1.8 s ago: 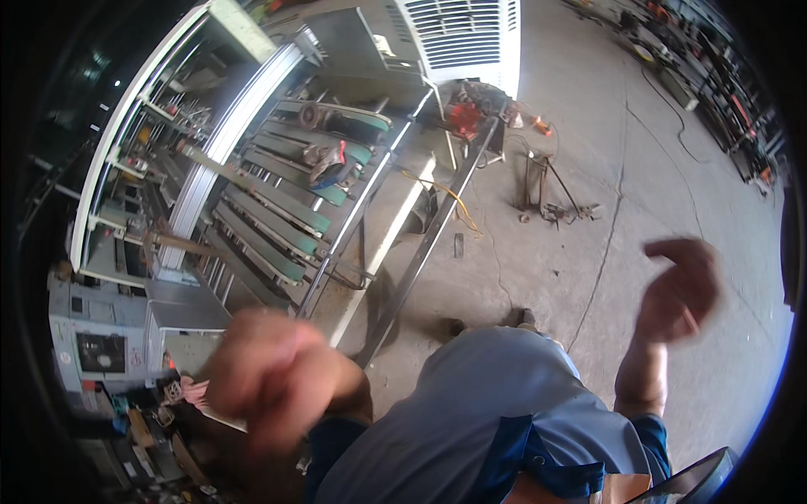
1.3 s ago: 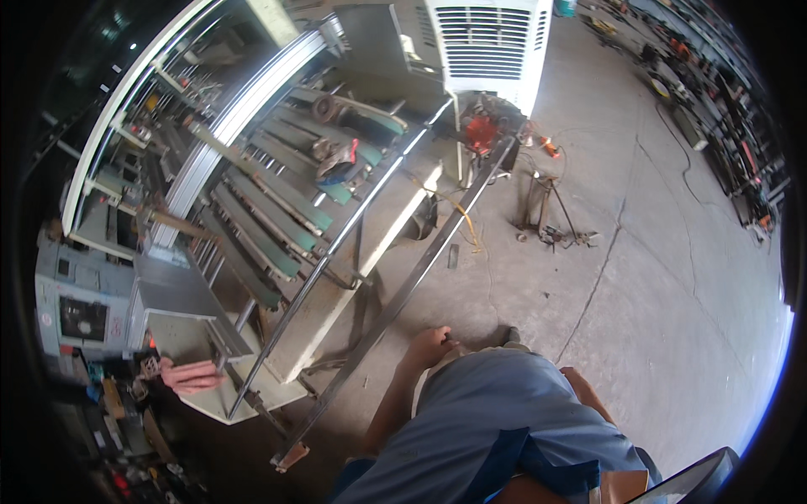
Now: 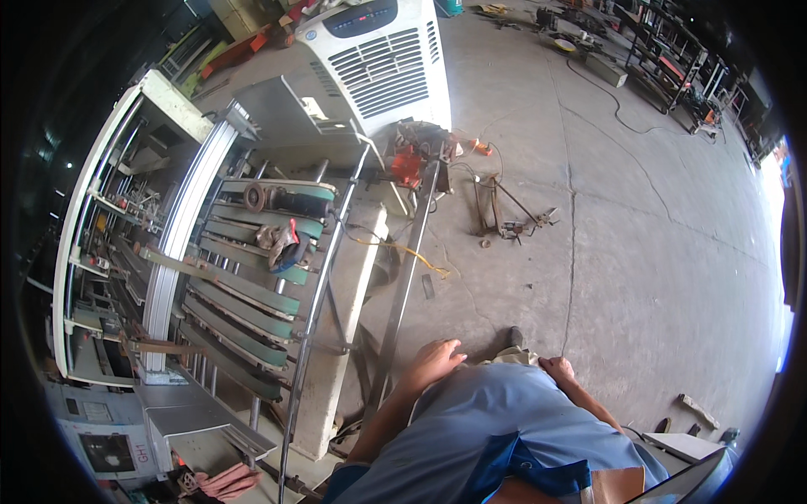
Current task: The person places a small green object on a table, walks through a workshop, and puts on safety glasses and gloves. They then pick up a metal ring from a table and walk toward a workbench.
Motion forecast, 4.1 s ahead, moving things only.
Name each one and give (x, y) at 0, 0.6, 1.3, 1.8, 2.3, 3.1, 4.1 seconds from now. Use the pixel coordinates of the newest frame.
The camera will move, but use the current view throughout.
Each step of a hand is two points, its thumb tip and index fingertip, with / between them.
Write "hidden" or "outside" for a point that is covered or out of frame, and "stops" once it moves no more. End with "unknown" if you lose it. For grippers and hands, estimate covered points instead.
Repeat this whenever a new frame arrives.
stained white knit glove with red cuff: (277, 242) (277, 242) (276, 241) (257, 237) (263, 163) (452, 113) (485, 180)
left hand: (464, 356)/(457, 342) (402, 266)/(394, 267) (308, 247)/(296, 254) (243, 235)/(246, 238) (219, 164)/(225, 160) (419, 102)/(424, 105) (475, 191)/(471, 200)
right hand: (540, 359)/(546, 369) (568, 345)/(568, 357) (544, 272)/(546, 283) (531, 253)/(536, 262) (514, 148)/(482, 160) (482, 102)/(476, 109) (492, 184)/(491, 192)

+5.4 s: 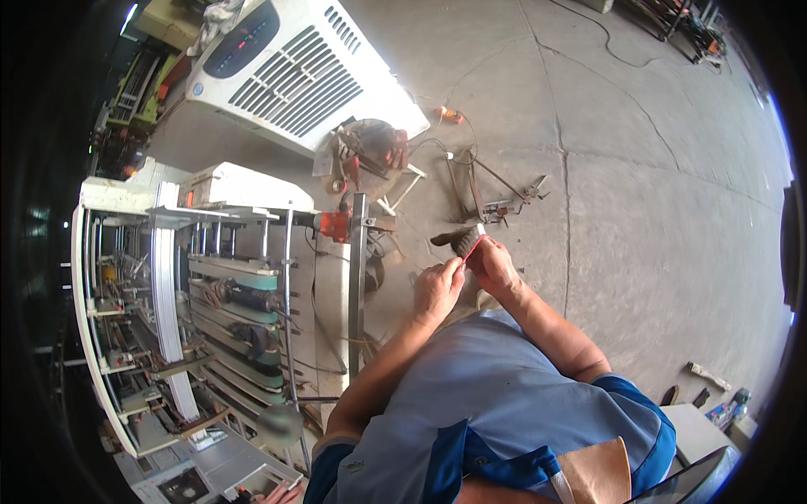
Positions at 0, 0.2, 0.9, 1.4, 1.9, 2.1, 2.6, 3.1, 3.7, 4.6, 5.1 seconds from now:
stained white knit glove with red cuff: (462, 241) (447, 241) (449, 244) (440, 242) (419, 254) (426, 253) (427, 251) (426, 249) (434, 241) (446, 234) (430, 235)
right hand: (474, 238)/(463, 239) (470, 234)/(445, 236) (469, 231)/(451, 229) (470, 229)/(450, 229) (437, 239)/(415, 230) (441, 242)/(420, 233) (422, 244)/(399, 232) (423, 248)/(409, 233) (442, 224)/(412, 216) (434, 241)/(428, 226) (436, 224)/(416, 223)

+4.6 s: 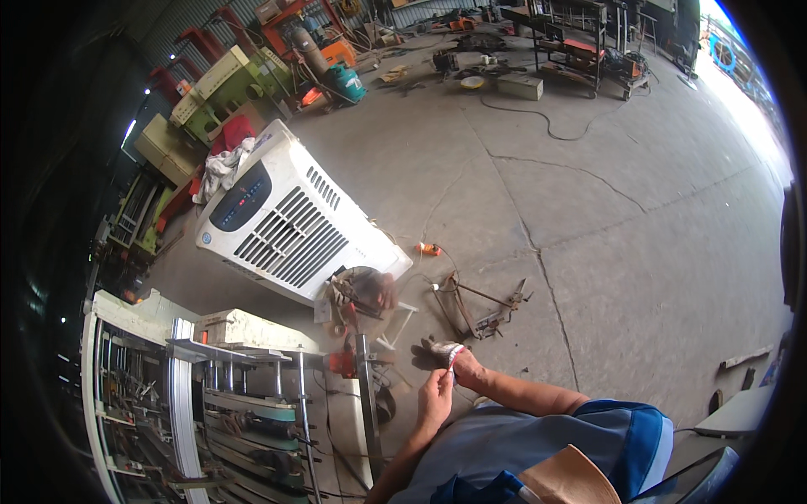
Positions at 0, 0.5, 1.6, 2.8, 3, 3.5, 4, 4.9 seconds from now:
stained white knit glove with red cuff: (438, 354) (424, 358) (361, 330) (341, 345) (356, 347) (370, 335) (391, 323) hidden
left hand: (451, 374)/(449, 372) (448, 371)/(445, 369) (411, 355)/(403, 351) (372, 375)/(373, 375) (390, 374)/(375, 380) (397, 349)/(389, 344) (421, 355)/(414, 349) (301, 468)/(295, 469)
right hand: (429, 362)/(421, 352) (428, 348)/(411, 351) (358, 294)/(325, 307) (327, 367)/(306, 337) (345, 370)/(331, 344) (366, 356)/(351, 338) (381, 342)/(369, 300) (486, 350)/(500, 350)

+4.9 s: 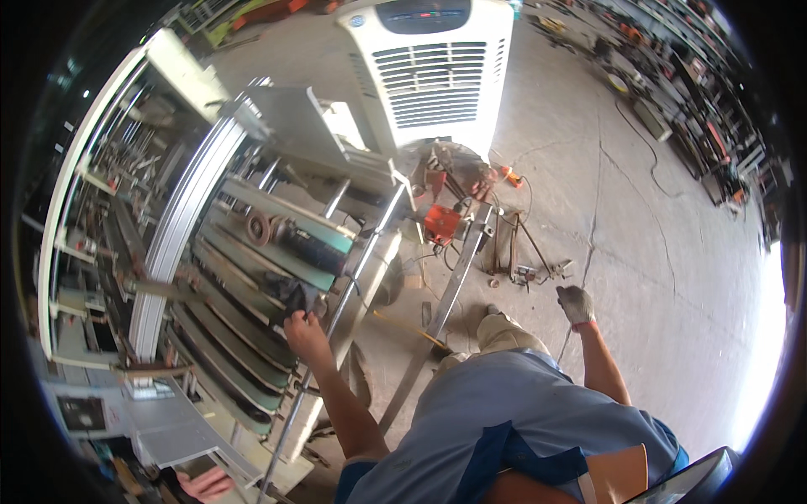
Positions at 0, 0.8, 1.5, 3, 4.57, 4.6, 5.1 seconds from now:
dark blue-grey glove: (296, 297) (378, 246) (409, 211) (411, 248) (402, 354) (398, 350) hidden
pinkish-brown work glove with cream cuff: hidden (484, 182) (463, 176) (474, 180) (542, 235) (543, 236) (557, 236)
dirty grey glove with red cuff: hidden (468, 177) (457, 160) (481, 188) (560, 230) (562, 230) (572, 232)
left hand: (310, 316)/(302, 315) (340, 265)/(344, 271) (378, 211)/(377, 217) (383, 300)/(376, 291) (403, 361)/(406, 361) (401, 358)/(403, 357) (399, 359)/(394, 358)
right hand: (558, 293)/(563, 300) (484, 185)/(494, 188) (459, 164)/(466, 161) (488, 186)/(485, 184) (567, 223)/(562, 219) (569, 223)/(564, 219) (586, 229)/(579, 224)

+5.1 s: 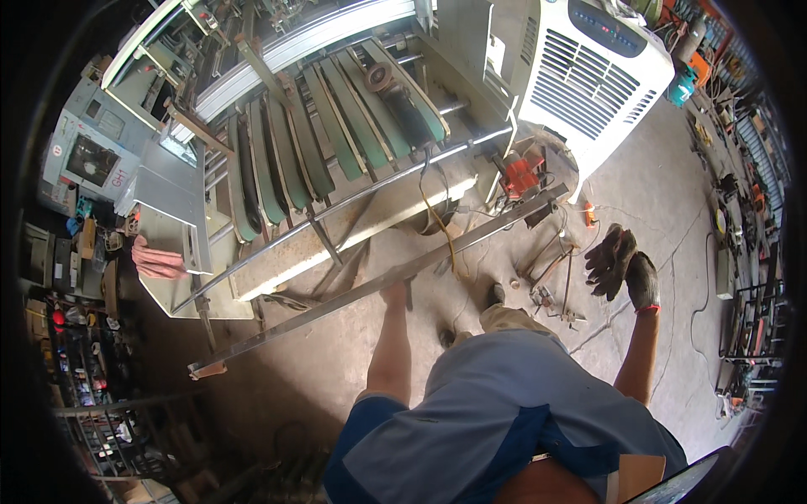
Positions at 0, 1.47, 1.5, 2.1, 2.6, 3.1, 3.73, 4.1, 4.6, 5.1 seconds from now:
pinkish-brown work glove with cream cuff: (603, 258) (558, 237) (567, 237) (513, 190) (487, 203) (361, 318) (410, 394) (436, 338) (506, 260) (518, 242)
dirty grey glove with red cuff: (615, 267) (589, 257) (590, 257) (587, 264) (580, 258) (538, 289) (473, 230) (421, 187) stops
left hand: (402, 269)/(398, 266) (548, 186)/(555, 188) (548, 182)/(556, 187) (481, 121)/(517, 114) (460, 133)/(485, 140) (344, 309)/(342, 303) (400, 395)/(394, 391) (426, 343)/(428, 332) (500, 288)/(501, 283) (522, 279)/(514, 274)
right hand: (628, 270)/(625, 263) (605, 225)/(594, 203) (604, 222)/(592, 202) (613, 245)/(585, 213) (605, 234)/(589, 218) (531, 268)/(534, 273) (462, 229)/(461, 232) (494, 283)/(508, 288) (545, 285)/(527, 283) (527, 268)/(526, 258)

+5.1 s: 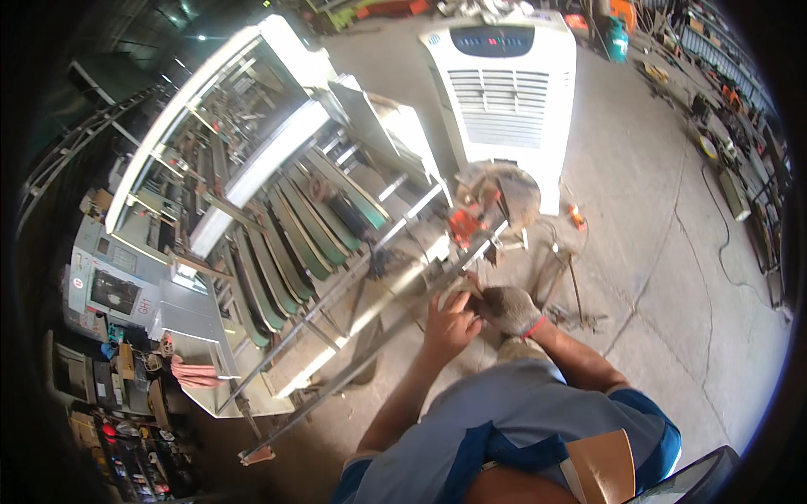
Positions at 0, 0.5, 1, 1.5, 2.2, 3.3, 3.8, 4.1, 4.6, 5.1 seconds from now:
pinkish-brown work glove with cream cuff: (463, 290) (417, 308) (401, 382) (458, 359) (664, 432) hidden hidden hidden hidden hidden
left hand: (477, 321)/(470, 318) (411, 304)/(417, 299) (414, 368)/(411, 365) (461, 348)/(463, 354) (677, 412)/(668, 424) unknown
right hand: (478, 310)/(478, 300) (437, 336)/(436, 324) (416, 389)/(408, 386) (450, 365)/(458, 355) (655, 452)/(657, 449) unknown

